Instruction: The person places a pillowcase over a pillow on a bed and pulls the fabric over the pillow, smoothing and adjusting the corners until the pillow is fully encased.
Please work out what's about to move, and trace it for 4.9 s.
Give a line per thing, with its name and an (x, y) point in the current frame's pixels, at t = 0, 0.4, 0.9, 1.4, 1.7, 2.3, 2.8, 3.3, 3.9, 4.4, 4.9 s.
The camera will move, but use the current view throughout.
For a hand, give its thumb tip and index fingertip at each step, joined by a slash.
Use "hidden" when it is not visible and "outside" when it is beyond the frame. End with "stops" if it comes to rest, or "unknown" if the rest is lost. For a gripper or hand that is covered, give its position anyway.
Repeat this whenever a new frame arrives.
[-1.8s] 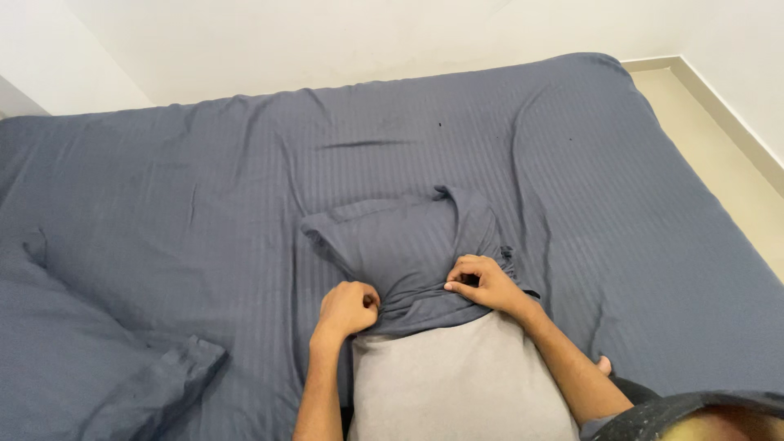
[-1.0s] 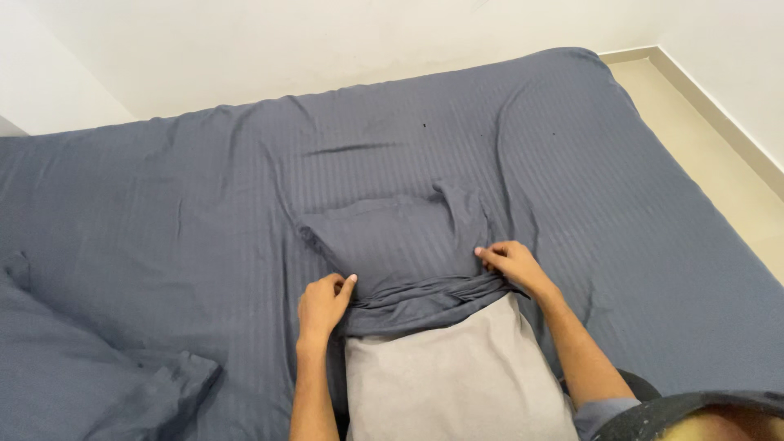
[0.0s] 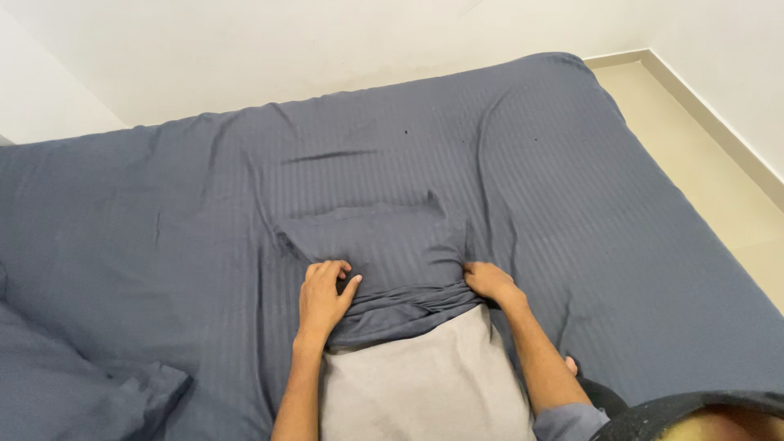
blue-gray striped pillowcase: (386, 269) (385, 266) (389, 269) (389, 268) (390, 269) (386, 269) (379, 272) (379, 271) (378, 172) (379, 215) (378, 214)
light gray pillow: (419, 380) (423, 383) (435, 395) (435, 388) (433, 386) (428, 385) (455, 391) (457, 377) (417, 318) (418, 332) (416, 334)
left hand: (353, 278)/(342, 270) (361, 308)/(351, 316) (357, 309)/(349, 319) (344, 303)/(338, 307) (336, 299)/(333, 309) (330, 309)/(320, 311) (495, 291)/(444, 254) (450, 265)/(440, 243) (334, 268)/(325, 256) (325, 291)/(319, 275) (316, 291)/(311, 280)
right hand: (469, 274)/(466, 272) (460, 267)/(459, 262) (448, 308)/(451, 299) (447, 290)/(450, 290) (449, 290)/(467, 299) (452, 276)/(471, 265) (489, 248)/(462, 247) (498, 242)/(466, 239) (496, 237)/(489, 215) (475, 260)/(476, 247) (480, 257)/(482, 254)

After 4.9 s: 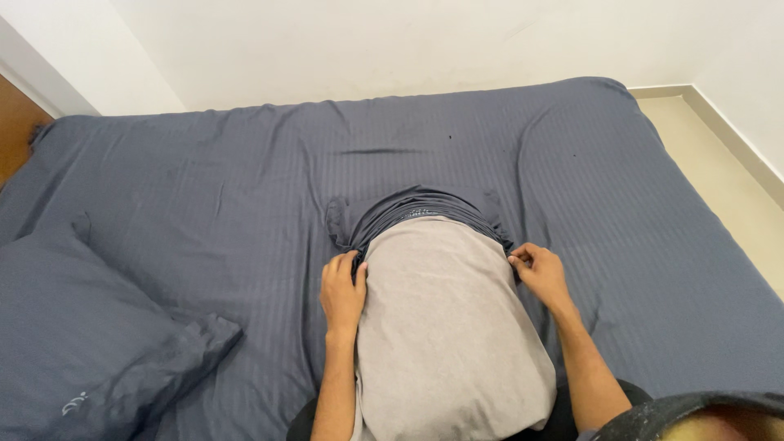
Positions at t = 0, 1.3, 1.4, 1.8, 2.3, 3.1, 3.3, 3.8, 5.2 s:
blue-gray striped pillowcase: (419, 203) (413, 207) (415, 208) (419, 206) (418, 211) (419, 225) (418, 226) (420, 238) (437, 253)
light gray pillow: (443, 321) (442, 323) (445, 324) (449, 321) (448, 325) (447, 338) (448, 340) (444, 352) (466, 373)
left hand: (355, 266)/(351, 256) (339, 278)/(340, 270) (347, 276)/(347, 269) (361, 267)/(361, 258) (375, 269)/(371, 262) (368, 259)/(366, 268) (382, 276)/(369, 270) (351, 296)/(347, 287) (415, 301)/(412, 302)
right hand: (512, 257)/(514, 255) (520, 247)/(522, 241) (506, 252)/(507, 240) (507, 250)/(506, 245) (466, 278)/(463, 256) (494, 247)/(497, 245) (480, 265)/(487, 245) (503, 274)/(511, 259) (477, 285)/(480, 283)

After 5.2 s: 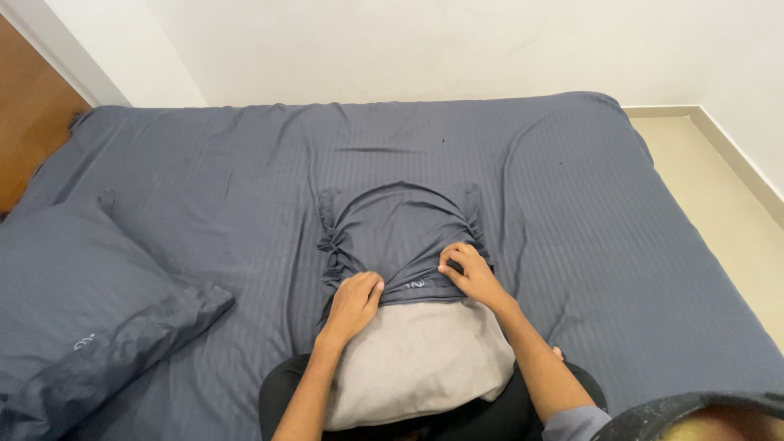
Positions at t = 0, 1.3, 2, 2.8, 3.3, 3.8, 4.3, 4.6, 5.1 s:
blue-gray striped pillowcase: (404, 239) (397, 243) (397, 243) (393, 245) (396, 247) (399, 248) (390, 253) stops
light gray pillow: (421, 349) (407, 352) (408, 359) (407, 358) (409, 363) (415, 363) (405, 362) stops
left hand: (381, 281)/(378, 282) (364, 274)/(362, 273) (359, 264)/(352, 278) (372, 273)/(362, 263) (381, 290)/(379, 288) (379, 279)/(377, 278) (384, 308)/(382, 307) (380, 308)/(379, 306) (381, 294)/(376, 294)
right hand: (439, 271)/(443, 269) (434, 272)/(435, 263) (441, 271)/(439, 275) (429, 281)/(432, 278) (434, 273)/(437, 276) (432, 290)/(437, 293) (378, 189)/(387, 182) (375, 204)/(384, 207) (383, 185)/(383, 185)

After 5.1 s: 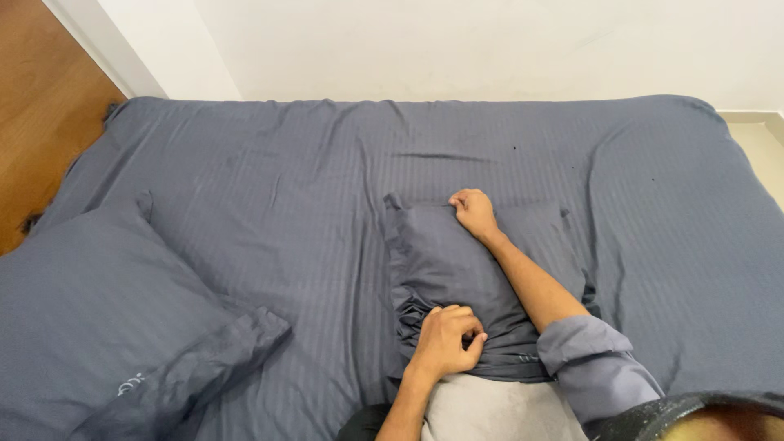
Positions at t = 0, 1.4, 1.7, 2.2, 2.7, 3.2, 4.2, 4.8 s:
blue-gray striped pillowcase: (480, 284) (493, 277) (496, 276) (502, 275) (507, 278) (509, 286) (500, 279) (496, 277)
light gray pillow: (496, 409) (511, 410) (516, 411) (520, 408) (511, 415) (516, 418) (514, 422) (504, 408)
left hand: (484, 337)/(477, 337) (487, 339)/(479, 334) (484, 337)/(480, 331) (480, 325)/(472, 320) (455, 317)/(445, 318) (459, 327)/(447, 307) (466, 336)/(465, 333) (430, 307)/(420, 313)
right hand: (458, 200)/(457, 199) (539, 185)/(542, 185) (552, 213)/(568, 209) (590, 236)/(593, 228) (568, 342)/(568, 343) (574, 328)/(576, 317) (556, 325)/(554, 320) (574, 311)/(579, 309)

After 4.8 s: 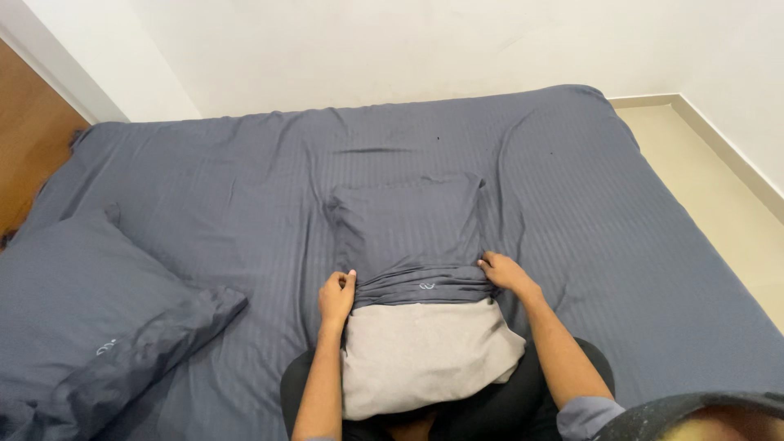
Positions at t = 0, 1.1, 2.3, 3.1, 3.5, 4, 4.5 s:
blue-gray striped pillowcase: (410, 240) (411, 238) (399, 196) (403, 206) stops
light gray pillow: (425, 349) (431, 348) (417, 298) (420, 308) (423, 307) (423, 303) (422, 309)
left hand: (354, 272)/(349, 281) (403, 286)/(400, 287) (391, 256)/(374, 225) (344, 265)/(339, 254) (358, 271)/(358, 260) (351, 271)/(346, 263) (343, 275)/(340, 269)
right hand: (477, 260)/(484, 259) (448, 275)/(450, 272) (442, 265)/(445, 232) (480, 263)/(479, 254) (461, 254)/(463, 248) (466, 256)/(469, 251) (481, 257)/(483, 250)

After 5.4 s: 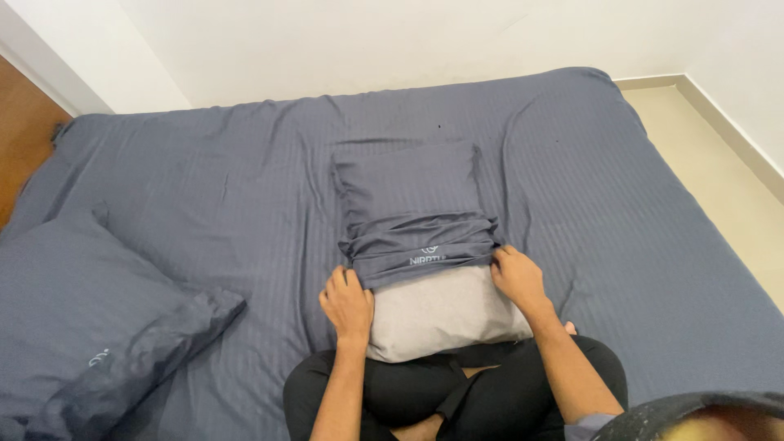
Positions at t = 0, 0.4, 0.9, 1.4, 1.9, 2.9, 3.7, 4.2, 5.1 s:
blue-gray striped pillowcase: (414, 213) (422, 227) (411, 227) (407, 225) (407, 220) (410, 225) (415, 230) (409, 228) (418, 220)
light gray pillow: (441, 310) (453, 327) (433, 327) (432, 331) (426, 329) (435, 332) (439, 337) (434, 334) (449, 329)
left hand: (361, 287)/(353, 274) (409, 315)/(401, 301) (384, 272)/(382, 270) (377, 270)/(373, 260) (386, 270)/(381, 262) (377, 270)/(371, 277) (360, 274)/(356, 278) (361, 268)/(358, 270) (409, 282)/(406, 282)
right hand: (495, 265)/(496, 260) (461, 282)/(461, 273) (457, 261)/(464, 261) (460, 260)/(461, 252) (452, 251)/(451, 249) (480, 244)/(488, 242) (494, 267)/(494, 267) (454, 266)/(456, 264) (448, 277)/(449, 273)

